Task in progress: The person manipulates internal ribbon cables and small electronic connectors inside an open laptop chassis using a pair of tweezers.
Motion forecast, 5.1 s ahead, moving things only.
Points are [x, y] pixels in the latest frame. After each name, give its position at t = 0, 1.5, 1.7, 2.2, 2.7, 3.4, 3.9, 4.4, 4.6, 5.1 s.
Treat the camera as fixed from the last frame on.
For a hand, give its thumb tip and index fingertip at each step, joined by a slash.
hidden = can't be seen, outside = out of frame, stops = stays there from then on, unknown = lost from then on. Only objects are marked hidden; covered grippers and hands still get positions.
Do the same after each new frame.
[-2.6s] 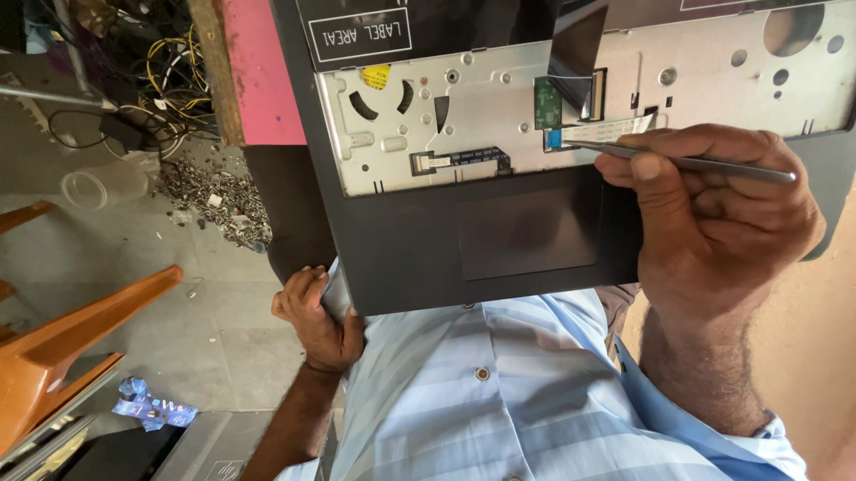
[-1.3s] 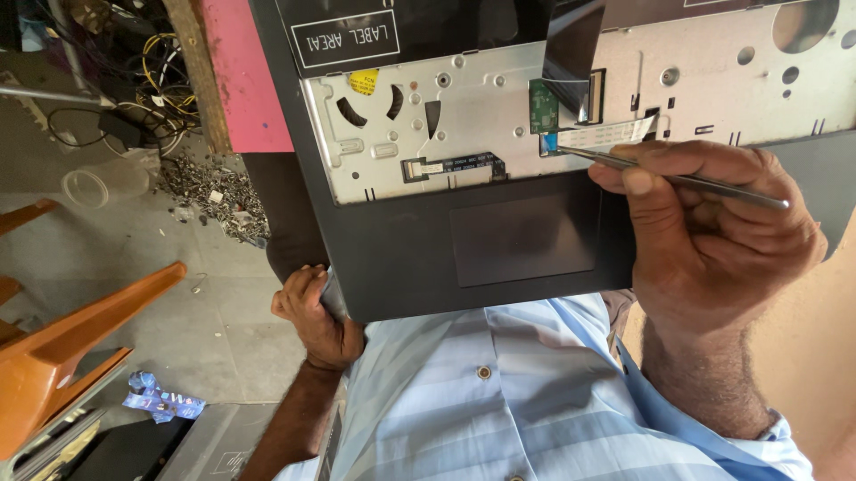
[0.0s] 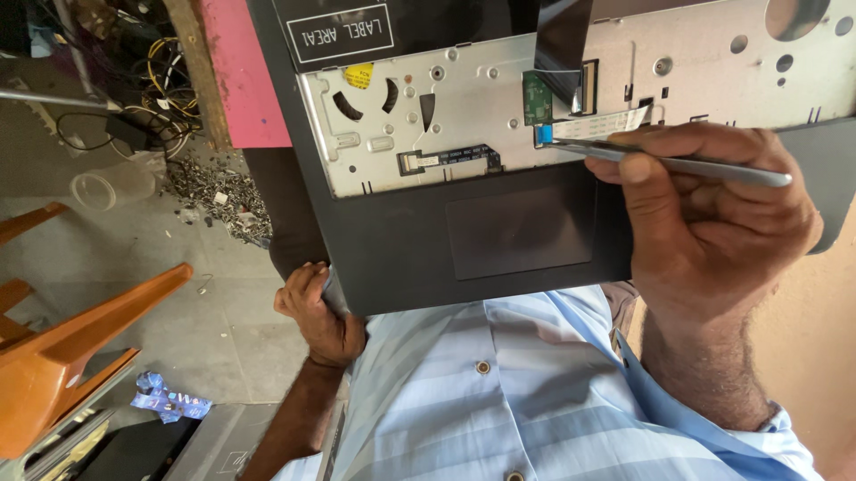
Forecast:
metal tweezers: [671, 162] [621, 196] [617, 194] [623, 192] [617, 190] [623, 172] [618, 155] [586, 143] stops
right hand: [644, 143]/[656, 147] [579, 162]/[571, 128] [578, 160]/[566, 128] [580, 161]/[571, 127] [579, 159]/[566, 135] [586, 154]/[574, 122] [575, 138]/[580, 110] [559, 126]/[556, 113] [561, 126]/[559, 113] [573, 122]/[565, 113]

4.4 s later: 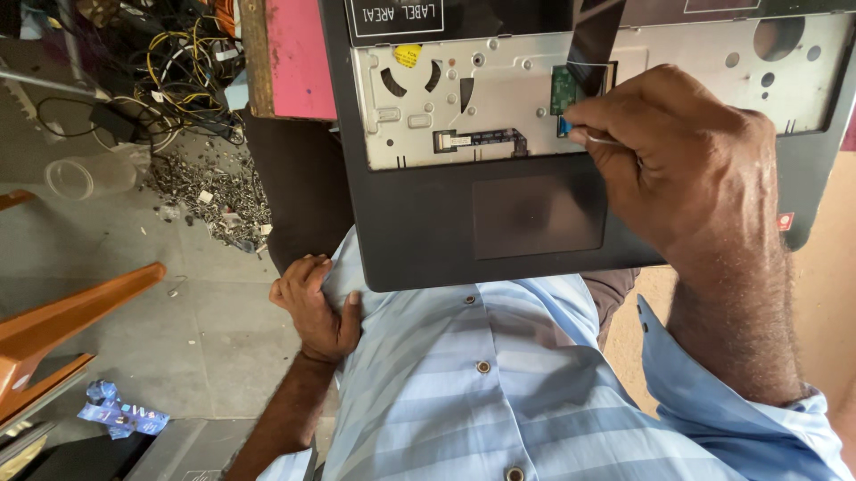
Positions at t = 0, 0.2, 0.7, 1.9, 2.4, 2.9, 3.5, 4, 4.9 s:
metal tweezers: [605, 139] [601, 138] [603, 139] [604, 150] [599, 153] [604, 150] [597, 150] [595, 148] [635, 159]
small blue plastic tab: [566, 126] [565, 126] [566, 125] [584, 127] [580, 135] [576, 134] [579, 134] [578, 135] [579, 126]
right hand: [580, 123]/[580, 111] [582, 124]/[582, 111] [591, 121]/[587, 112] [604, 119]/[606, 117] [600, 127]/[601, 129] [609, 128]/[605, 131] [604, 130]/[607, 132] [608, 132]/[607, 136] [617, 142]/[609, 135]

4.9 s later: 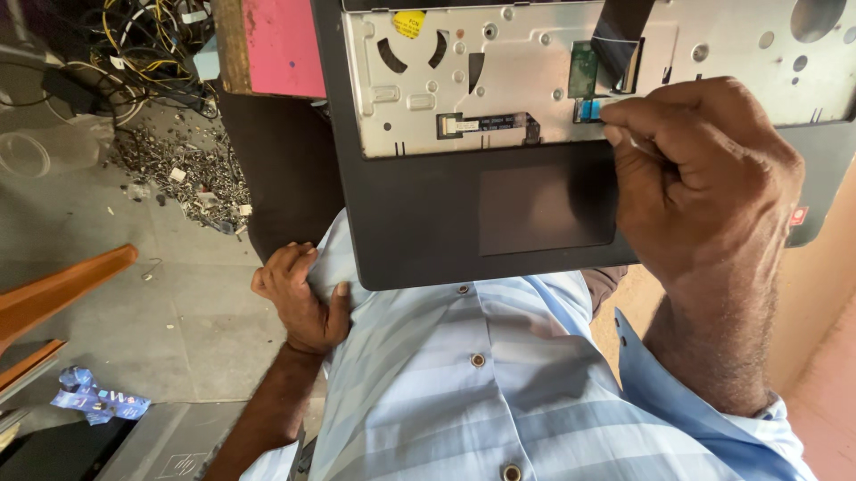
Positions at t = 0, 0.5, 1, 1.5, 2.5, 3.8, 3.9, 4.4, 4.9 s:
metal tweezers: [647, 147] [661, 158] [820, 218] [721, 125] [663, 133] [657, 141] stops
left hand: [346, 281]/[315, 250] [346, 283]/[313, 251] [333, 289]/[300, 263] [576, 274]/[574, 202] [603, 215]/[550, 135] [602, 209]/[560, 131] [602, 209]/[560, 131] [605, 215]/[556, 137] [608, 217]/[555, 136]
right hand: [627, 128]/[621, 120] [648, 141]/[640, 124] [781, 176]/[756, 153] [658, 113]/[682, 103] [608, 109]/[631, 109] [610, 119]/[623, 116] [612, 118]/[625, 119] [612, 120]/[623, 129] [607, 115]/[627, 122]

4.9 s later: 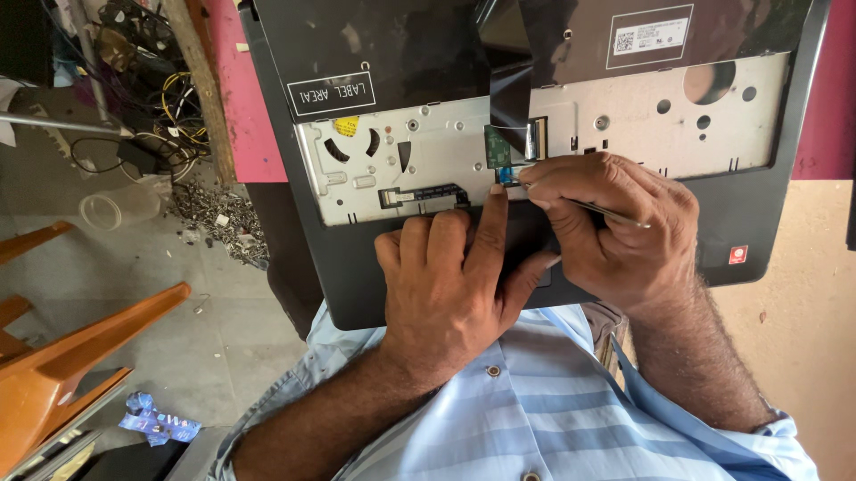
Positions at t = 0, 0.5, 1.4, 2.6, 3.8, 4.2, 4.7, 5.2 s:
metal tweezers: [582, 203] [580, 199] [580, 198] [585, 205] [643, 226] [715, 250] [597, 229] [578, 221]
left hand: [553, 263]/[497, 195] [553, 261]/[500, 192] [558, 260]/[505, 186] [554, 260]/[500, 190] [359, 325]/[320, 312] [337, 334]/[293, 316] [327, 297]/[284, 275] [324, 298]/[282, 274]
right hand: [535, 178]/[550, 184] [532, 178]/[548, 186] [534, 179]/[545, 187] [545, 182]/[558, 189] [591, 194]/[595, 192] [703, 229]/[629, 232] [555, 208]/[567, 213] [537, 199]/[540, 202]

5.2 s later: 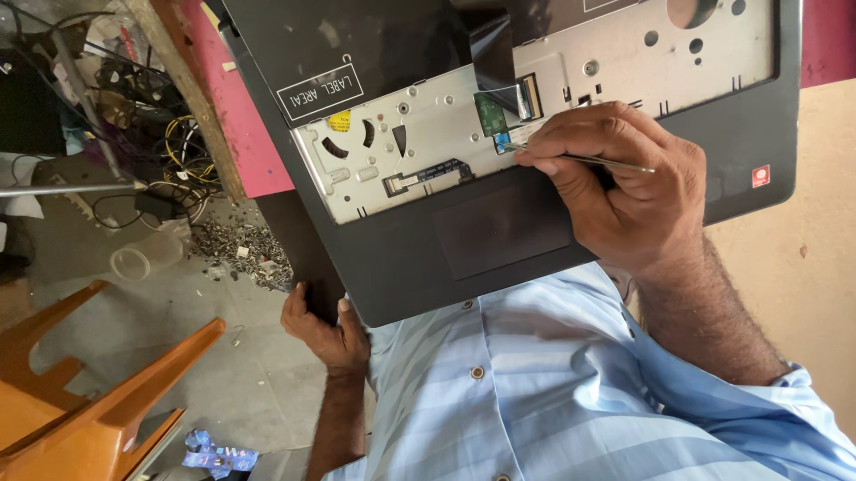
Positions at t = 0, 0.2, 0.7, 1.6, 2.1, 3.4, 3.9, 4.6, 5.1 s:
metal tweezers: [579, 156] [576, 159] [574, 161] [578, 153] [599, 163] [589, 176] [591, 169] [588, 221] [600, 167]
left hand: [346, 301]/[301, 286] [344, 301]/[300, 285] [343, 302]/[299, 285] [343, 301]/[299, 285] [345, 300]/[301, 284] [346, 299]/[304, 281] [347, 298]/[304, 281] [347, 284]/[299, 263] [337, 200]/[264, 204]
right hand: [534, 145]/[539, 146] [528, 147]/[536, 149] [523, 144]/[532, 148] [528, 145]/[536, 146] [553, 145]/[558, 146] [551, 146]/[557, 149] [553, 143]/[560, 147] [570, 185]/[570, 192] [555, 167]/[549, 135]

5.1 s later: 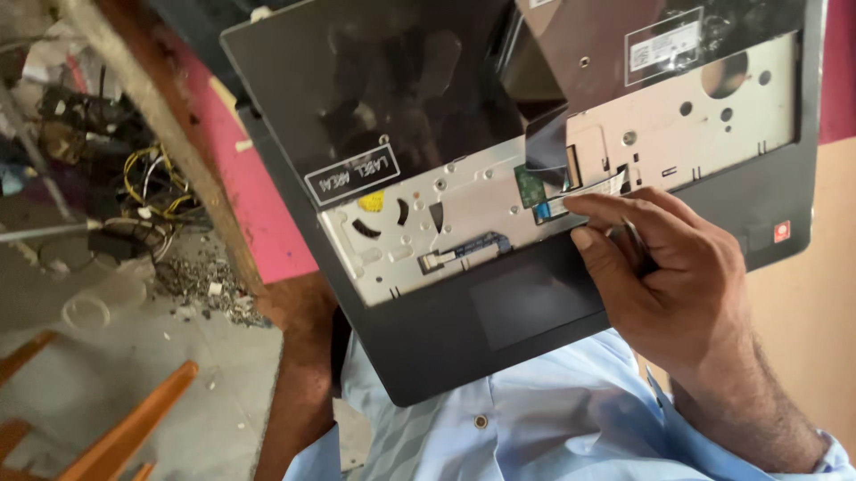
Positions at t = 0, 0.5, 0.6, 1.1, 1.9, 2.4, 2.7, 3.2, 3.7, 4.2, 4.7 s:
metal tweezers: [631, 234] [611, 224] [617, 227] [547, 221] [454, 338] [412, 390] [420, 377] [442, 374] [447, 373] [450, 406] [463, 387]
small blue plastic tab: [542, 211] [510, 216] [511, 218] [503, 208] hidden hidden hidden hidden hidden hidden hidden
left hand: [329, 240]/[250, 250] [323, 226]/[238, 235] [323, 226]/[238, 235] [326, 225]/[238, 234] [314, 230]/[244, 232] [383, 372]/[377, 361] [387, 374]/[387, 367] [399, 386]/[398, 380] [403, 384]/[405, 381] [396, 387]/[401, 389] [417, 377]/[429, 382]
right hand: [581, 231]/[574, 199] [577, 235]/[557, 214] [578, 236]/[560, 217] [520, 214]/[527, 194] [406, 479]/[382, 480] [427, 382]/[420, 377] [434, 382]/[429, 376] [450, 393]/[444, 388] [453, 402]/[449, 388] [456, 407]/[441, 403] [455, 369]/[437, 377]

